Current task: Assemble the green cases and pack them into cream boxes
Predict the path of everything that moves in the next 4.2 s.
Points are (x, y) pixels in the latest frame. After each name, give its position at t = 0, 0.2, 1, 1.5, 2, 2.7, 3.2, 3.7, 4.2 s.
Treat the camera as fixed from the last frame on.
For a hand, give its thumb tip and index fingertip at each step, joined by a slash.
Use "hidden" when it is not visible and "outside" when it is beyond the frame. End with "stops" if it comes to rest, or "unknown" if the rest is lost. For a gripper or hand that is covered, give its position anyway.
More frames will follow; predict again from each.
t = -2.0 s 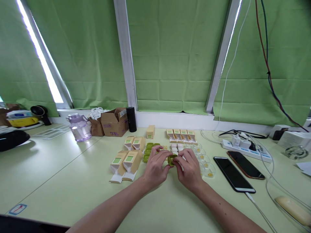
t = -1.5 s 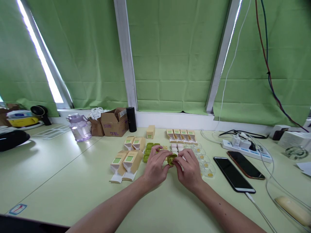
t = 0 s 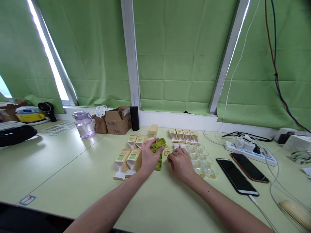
green case lid: (160, 143) (159, 143) (162, 144) (165, 146) (163, 138) (149, 158) (150, 165) stops
right hand: (172, 159)/(170, 163) (169, 159)/(168, 160) (172, 168)/(170, 171) (169, 176)/(167, 179) (168, 177)/(166, 178) (167, 178)/(164, 179) (166, 179)/(161, 178) stops

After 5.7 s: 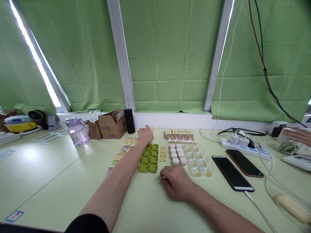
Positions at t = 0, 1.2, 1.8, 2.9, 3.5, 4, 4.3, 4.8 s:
cream box with green label: (150, 135) (172, 172) (172, 173) (172, 170) (171, 169) (173, 165) (171, 163) (169, 158)
left hand: (152, 134)/(148, 129) (168, 178)/(171, 164) (163, 172)/(169, 155) (167, 177)/(170, 157) (168, 177)/(170, 157) (170, 175)/(169, 159) (165, 169)/(167, 158) (163, 164)/(168, 159)
right hand: (164, 180)/(163, 180) (181, 152)/(176, 149) (181, 159)/(175, 155) (181, 157)/(176, 155) (183, 155)/(178, 153) (183, 156)/(179, 151) (178, 162)/(176, 152) (171, 168)/(174, 151)

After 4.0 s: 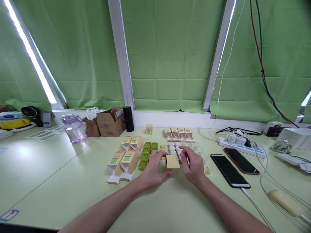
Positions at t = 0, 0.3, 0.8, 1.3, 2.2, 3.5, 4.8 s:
cream box with green label: (173, 163) (171, 160) (169, 156) stops
left hand: (170, 173)/(168, 157) (165, 167)/(167, 156) (163, 162)/(167, 156) (163, 162)/(168, 156) (164, 164)/(168, 156) (164, 165)/(168, 155) (163, 163)/(166, 147)
right hand: (183, 154)/(179, 149) (178, 160)/(176, 150) (171, 165)/(174, 149) (171, 164)/(173, 149) (172, 162)/(173, 148) (174, 161)/(173, 150) (186, 156)/(177, 149)

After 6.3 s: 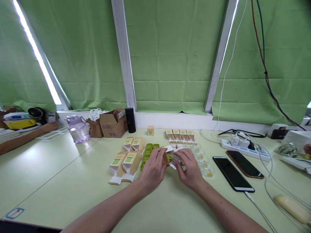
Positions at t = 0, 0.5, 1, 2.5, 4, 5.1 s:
cream box with green label: (167, 157) (168, 158) (166, 156) (157, 146) (170, 153) (173, 149)
green-lidded clear case with yellow ring: (170, 157) (172, 157) (174, 156) (172, 171) (172, 174) (172, 174)
left hand: (165, 164)/(167, 149) (165, 165)/(171, 151) (162, 162)/(168, 148) (154, 144)/(152, 139) (161, 149)/(165, 146) (168, 159)/(167, 148)
right hand: (176, 161)/(173, 155) (176, 158)/(175, 162) (179, 155)/(178, 157) (176, 165)/(176, 167) (173, 157)/(173, 158) (175, 154)/(175, 156)

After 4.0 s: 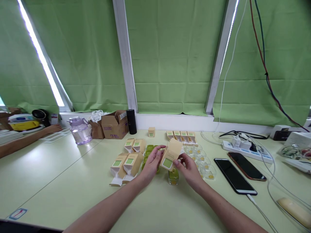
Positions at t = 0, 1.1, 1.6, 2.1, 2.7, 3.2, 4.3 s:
left hand: (162, 151)/(166, 148) (169, 160)/(168, 150) (169, 161)/(168, 149) (169, 161)/(167, 150) (167, 160)/(166, 152) (163, 158)/(166, 152) (168, 159)/(167, 151)
right hand: (174, 159)/(174, 160) (176, 156)/(176, 157) (175, 156)/(175, 156) (177, 154)/(176, 156) (178, 153)/(175, 155) (178, 154)/(175, 156) (179, 153)/(180, 163)

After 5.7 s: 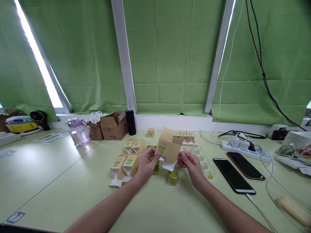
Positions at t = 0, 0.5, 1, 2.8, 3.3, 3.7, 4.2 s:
cream box with green label: (168, 149) (175, 158) (164, 141) (163, 138) stops
green-lidded clear case with yellow ring: (173, 177) (173, 177) (173, 177) (173, 177) (173, 177) (174, 176) (173, 168)
left hand: (162, 152)/(159, 157) (158, 159)/(166, 158) (154, 145)/(155, 144) (162, 134)/(159, 132) (167, 142)/(170, 139) (175, 185)/(178, 170) (173, 174)/(173, 164)
right hand: (181, 153)/(178, 160) (174, 162)/(175, 160) (175, 159)/(173, 160) (175, 159)/(173, 160) (180, 155)/(178, 154) (180, 156)/(181, 152) (178, 158)/(180, 154)

